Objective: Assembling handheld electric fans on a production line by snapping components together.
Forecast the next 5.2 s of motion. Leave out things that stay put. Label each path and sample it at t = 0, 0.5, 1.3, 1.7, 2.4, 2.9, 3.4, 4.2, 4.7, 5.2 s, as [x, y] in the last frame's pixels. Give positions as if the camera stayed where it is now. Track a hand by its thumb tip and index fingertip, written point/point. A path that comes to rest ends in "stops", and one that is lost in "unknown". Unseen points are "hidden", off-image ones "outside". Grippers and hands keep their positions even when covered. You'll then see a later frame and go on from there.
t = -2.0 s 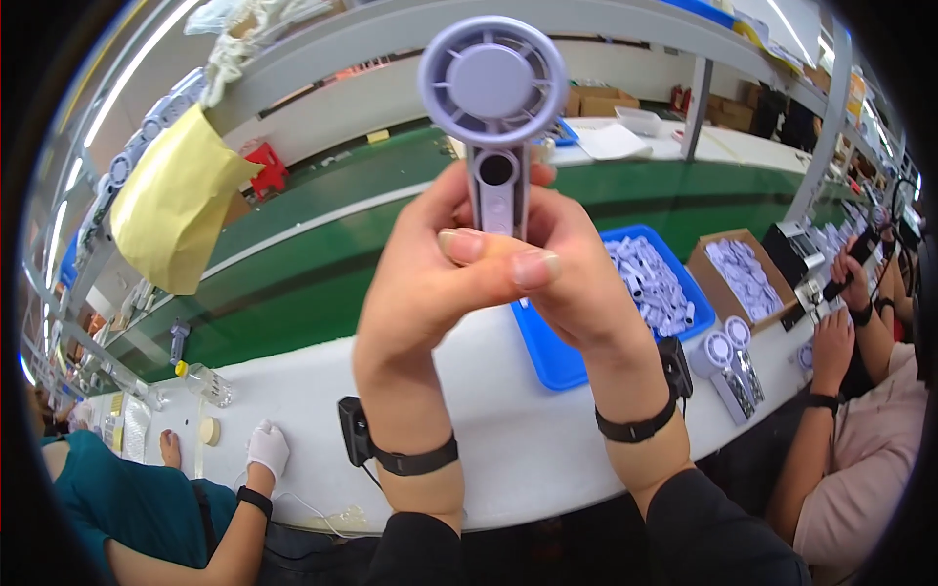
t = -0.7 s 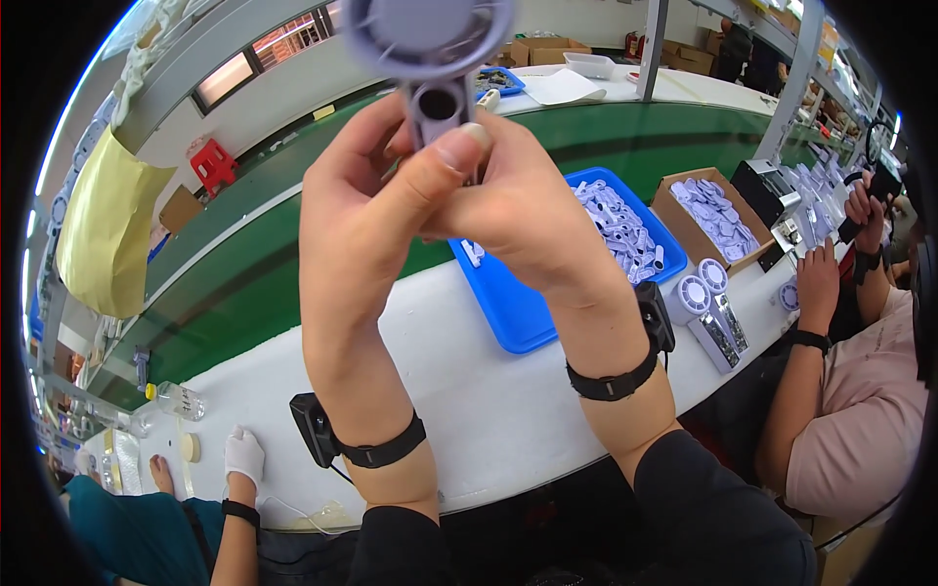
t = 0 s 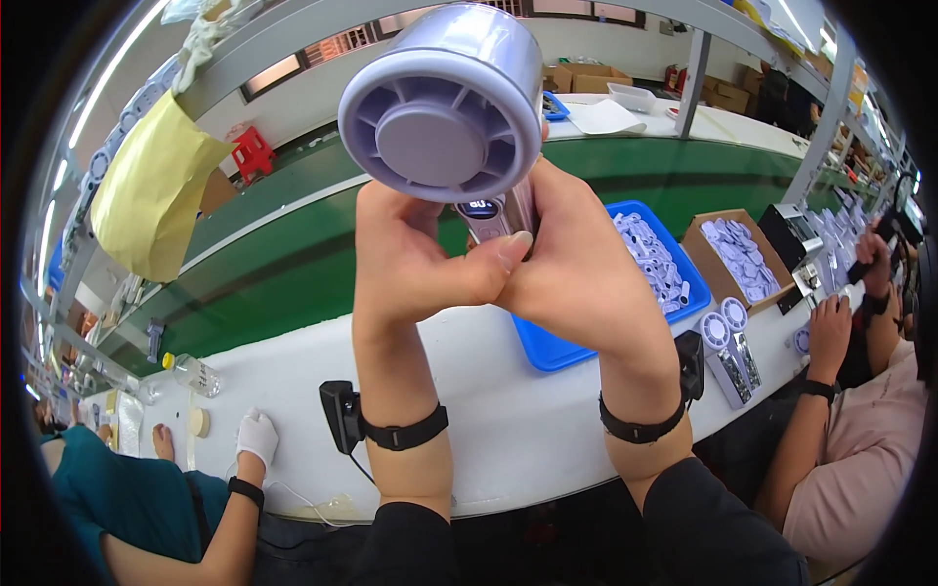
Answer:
lavender handheld fan: [463, 154] [448, 170] [451, 101] [417, 85] [430, 106] [422, 118] [400, 134] [483, 160] [519, 126] [446, 168]
left hand: [522, 249]/[485, 112] [534, 277]/[502, 135] [489, 135]/[510, 117] [438, 125]/[484, 82] [633, 393]/[553, 83] [636, 351]/[537, 64] [629, 326]/[539, 74] [537, 209]/[520, 152] [507, 221]/[506, 137] [576, 263]/[479, 147]
right hand: [459, 268]/[463, 205] [479, 279]/[485, 217] [478, 225]/[466, 168] [476, 196]/[458, 141] [483, 259]/[496, 131] [474, 313]/[508, 135] [443, 268]/[485, 133] [480, 305]/[463, 273] [458, 236]/[450, 199] [472, 282]/[475, 235]

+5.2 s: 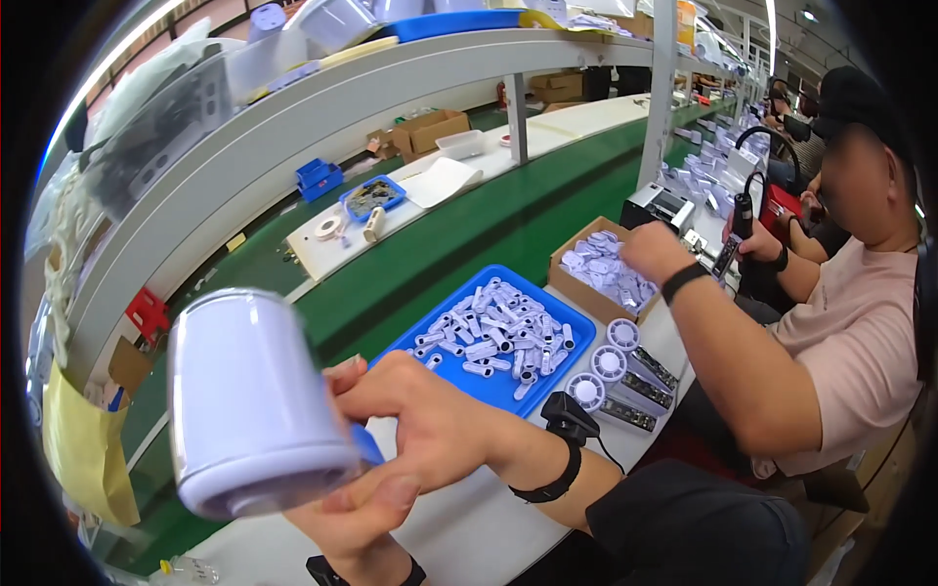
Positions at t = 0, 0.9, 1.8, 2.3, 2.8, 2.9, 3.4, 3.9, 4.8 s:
lavender handheld fan: [271, 418] [316, 341] [299, 333] [305, 331] [259, 397] [266, 452] outside [513, 570] [588, 569]
left hand: [391, 482]/[292, 362] [321, 372]/[341, 348] [412, 433]/[352, 321] [397, 440]/[355, 315] [300, 445]/[297, 354] [324, 529]/[314, 404] outside/[468, 550] outside/[517, 565] outside/[595, 576]
right hand: [336, 500]/[326, 444] [353, 459]/[336, 419] [323, 440]/[330, 412] [326, 441]/[335, 416] [345, 483]/[357, 454] [366, 539]/[378, 493] outside [554, 578]/[520, 575] [613, 583]/[566, 567]

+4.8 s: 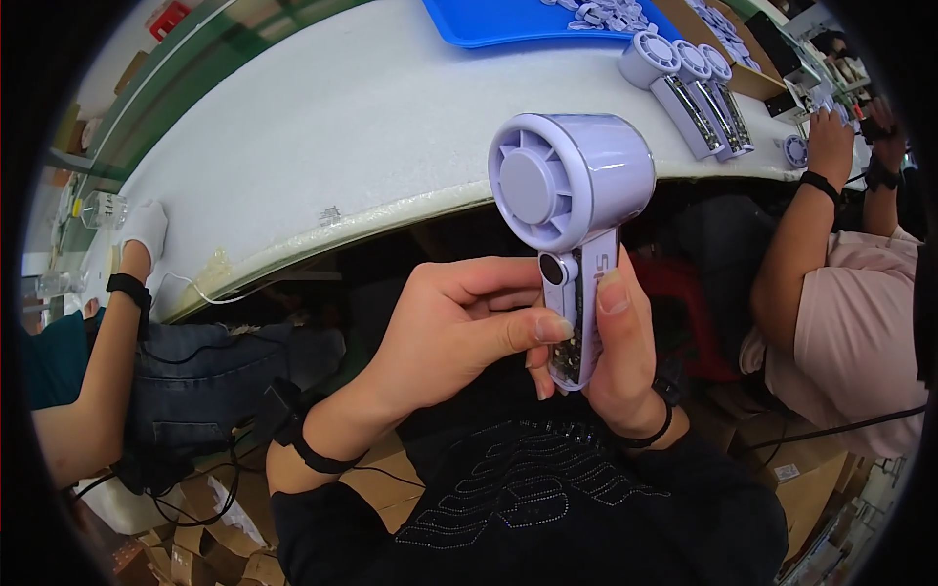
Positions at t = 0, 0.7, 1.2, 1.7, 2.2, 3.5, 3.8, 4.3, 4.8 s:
lavender handheld fan: [575, 234] [539, 242] [537, 258] [482, 292] [461, 239] [348, 108] [268, 69] [242, 83] [242, 83]
lavender handheld fan: [670, 91] [670, 91] [670, 91] [670, 91] [670, 91] [670, 91] [670, 91] [670, 91] [621, 93]
left hand: [552, 322]/[568, 274] [540, 310]/[546, 260] [541, 311]/[544, 274] [483, 307]/[526, 236] [532, 256]/[517, 225] [391, 152]/[375, 141] [265, 154]/[249, 139] [578, 89]/[569, 20] [607, 107]/[617, 38]
right hand: [614, 269]/[539, 222] [592, 253]/[529, 247] [568, 264]/[520, 266] [568, 320]/[472, 367] [500, 317]/[499, 266] [456, 129]/[447, 80] [297, 104]/[317, 52] outside [539, 9]/[534, 3]

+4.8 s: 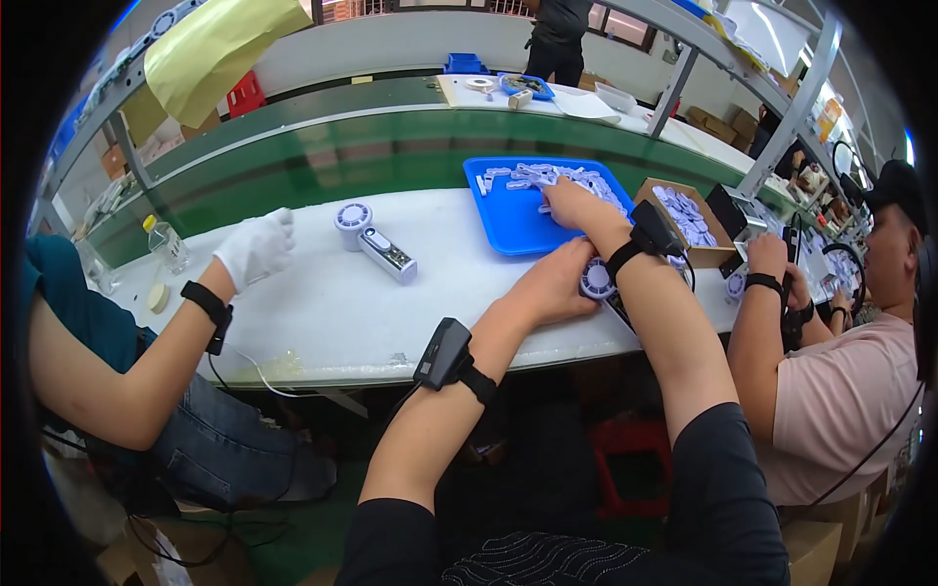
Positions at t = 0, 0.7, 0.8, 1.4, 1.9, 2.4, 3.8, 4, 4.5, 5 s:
lavender handheld fan: [605, 289] [499, 307] [495, 306] [495, 308] [496, 314] [500, 316] [513, 299] [512, 302] [500, 312] [494, 183]
small lavender cover with round window: hidden [555, 273] [538, 286] [504, 297] [507, 300] [507, 302] hidden hidden hidden hidden
left hand: [595, 300]/[605, 246] [475, 330]/[465, 280] [474, 325]/[468, 275] [484, 318]/[492, 303] [492, 324]/[498, 311] [494, 322]/[500, 307] [510, 310]/[499, 290] [509, 305]/[501, 287] [491, 303]/[491, 284] [475, 184]/[513, 163]
right hand: [553, 212]/[549, 206] [550, 286]/[554, 267] [537, 302]/[540, 285] [518, 324]/[512, 308] [519, 327]/[516, 312] [529, 331]/[526, 311] [531, 302]/[543, 272] [528, 297]/[543, 268] [514, 307]/[526, 281] [510, 206]/[491, 208]

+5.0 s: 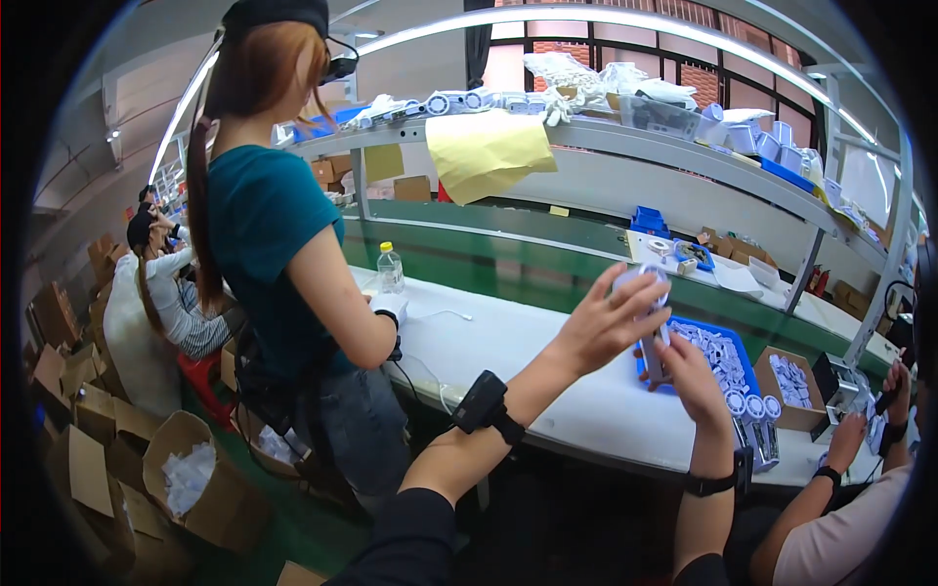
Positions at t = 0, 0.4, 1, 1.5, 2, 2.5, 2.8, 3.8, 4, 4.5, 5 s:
lavender handheld fan: [648, 318] [672, 179] [636, 184] [648, 222] [568, 328] [550, 321] stops
lavender handheld fan: [737, 425] [737, 425] [737, 425] [737, 425] [737, 425] [737, 425] [721, 423] [664, 416] [609, 417] [592, 414] [595, 419]
small lavender cover with round window: hidden [684, 195] [672, 208] [666, 215] [572, 329] [554, 322] stops
small lavender cover with round window: hidden hidden hidden hidden hidden [678, 236] [599, 232] [656, 453] [645, 420] [602, 415] [604, 423]
left hand: [637, 321]/[662, 312] [638, 209]/[630, 184] [648, 225]/[655, 227] [645, 233]/[630, 207] [558, 332]/[552, 313] [665, 352]/[675, 326] [709, 431]/[728, 402] [646, 430]/[649, 391] [592, 428]/[600, 391] [587, 421]/[598, 409] [588, 428]/[602, 414]
right hand: [655, 343]/[643, 343] [656, 227]/[640, 216] [619, 264]/[621, 243] [662, 284]/[668, 261] [675, 352]/[681, 350] [680, 253]/[683, 245] [607, 283]/[612, 267] [662, 470]/[666, 455] [657, 433]/[659, 421] [613, 429]/[613, 417] [609, 434]/[611, 420]

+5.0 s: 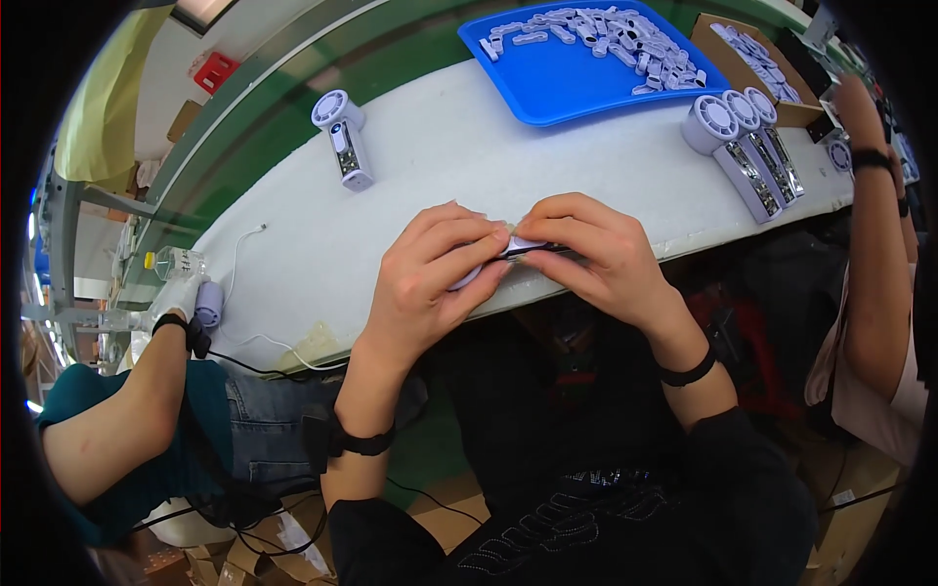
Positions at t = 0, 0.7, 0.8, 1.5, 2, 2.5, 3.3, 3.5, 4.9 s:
lavender handheld fan: [495, 261] [499, 259] [493, 259] [504, 256] [501, 256] [496, 251] [508, 260] [513, 255] [502, 259]
left hand: [497, 261]/[502, 233] [504, 259]/[490, 234] [508, 257]/[489, 228] [516, 253]/[500, 230] [517, 254]/[495, 217] [513, 252]/[491, 213] [500, 249]/[502, 230] [501, 249]/[502, 232] [496, 265]/[495, 231]
right hand: [534, 253]/[523, 232] [527, 244]/[522, 227] [528, 244]/[521, 227] [534, 235]/[523, 217] [538, 232]/[521, 214] [539, 241]/[527, 222] [545, 244]/[532, 233] [548, 248]/[535, 238] [544, 258]/[527, 236]

